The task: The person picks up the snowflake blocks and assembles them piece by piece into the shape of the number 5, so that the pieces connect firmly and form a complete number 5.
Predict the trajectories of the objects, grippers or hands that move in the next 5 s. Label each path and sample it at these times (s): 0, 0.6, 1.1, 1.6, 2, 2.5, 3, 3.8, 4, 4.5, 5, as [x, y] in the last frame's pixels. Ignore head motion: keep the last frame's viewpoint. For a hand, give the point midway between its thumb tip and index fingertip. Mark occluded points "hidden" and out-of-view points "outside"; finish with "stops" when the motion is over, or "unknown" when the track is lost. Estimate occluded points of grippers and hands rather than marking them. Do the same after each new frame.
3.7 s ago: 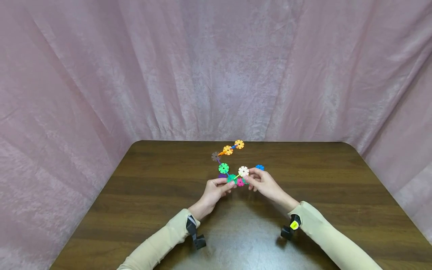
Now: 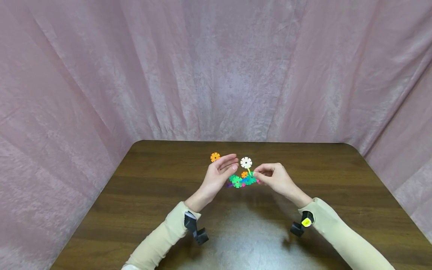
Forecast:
assembled chain of multicolored snowflake blocks: [238, 182] [241, 189] [241, 190] [242, 187] [237, 183] [234, 184] [233, 184] [234, 185] [234, 186] [234, 188] [235, 191]
pink snowflake block: [258, 181] [258, 181] [258, 181] [258, 181] [258, 181] [258, 181] [259, 179] [259, 182] [257, 179] [256, 172] [253, 169]
left hand: [235, 161] [242, 168] [242, 170] [242, 168] [235, 165] [233, 165] [233, 164] [235, 168] [235, 169] [236, 169] [239, 171]
right hand: [251, 175] [251, 177] [249, 176] [248, 173] [251, 170] [256, 175] [256, 177] [257, 179] [255, 176] [252, 169] [250, 166]

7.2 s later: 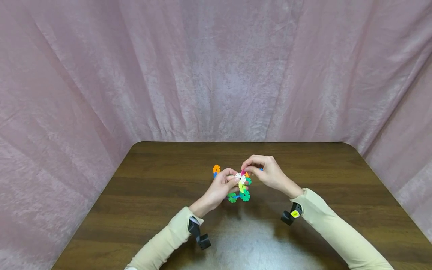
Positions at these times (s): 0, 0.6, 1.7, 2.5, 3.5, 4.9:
assembled chain of multicolored snowflake blocks: [233, 198] [237, 198] [240, 191] [237, 186] [238, 190] [239, 193]
pink snowflake block: [243, 173] [241, 169] [236, 165] [232, 161] [233, 165] [234, 166]
green snowflake block: [248, 181] [248, 181] hidden hidden hidden [247, 163]
left hand: [237, 177] [239, 172] [237, 167] [233, 164] [234, 166] [235, 168]
right hand: [241, 169] [239, 167] [243, 162] [243, 176] [248, 181] [245, 159]

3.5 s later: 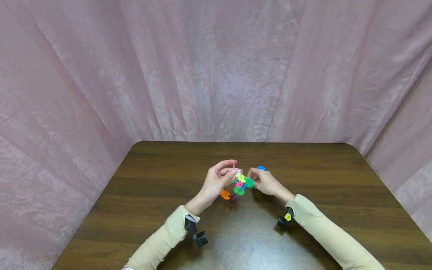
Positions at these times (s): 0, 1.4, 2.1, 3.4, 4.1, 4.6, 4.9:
pink snowflake block: [234, 165] [235, 167] [237, 170] [239, 173] [240, 171] [236, 169] [233, 167]
green snowflake block: hidden [248, 163] [243, 161] [239, 166] [238, 162] [234, 161] [232, 159]
right hand: [248, 181] [246, 159] [241, 158] [237, 164] [236, 159] [241, 157] [246, 158]

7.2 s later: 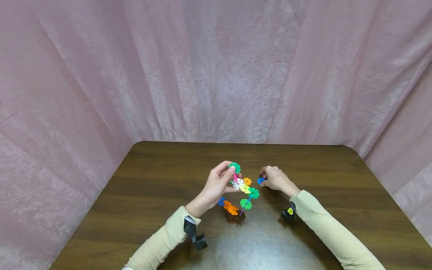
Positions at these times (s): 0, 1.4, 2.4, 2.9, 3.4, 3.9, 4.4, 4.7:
assembled chain of multicolored snowflake blocks: [246, 203] [240, 202] [241, 203] [243, 207] [243, 210] [241, 211] [236, 212] [238, 212]
blue snowflake block: [261, 180] [253, 173] [246, 163] [244, 162] [242, 165] stops
right hand: [258, 180] [249, 170] [244, 160] [242, 160] [241, 163] stops

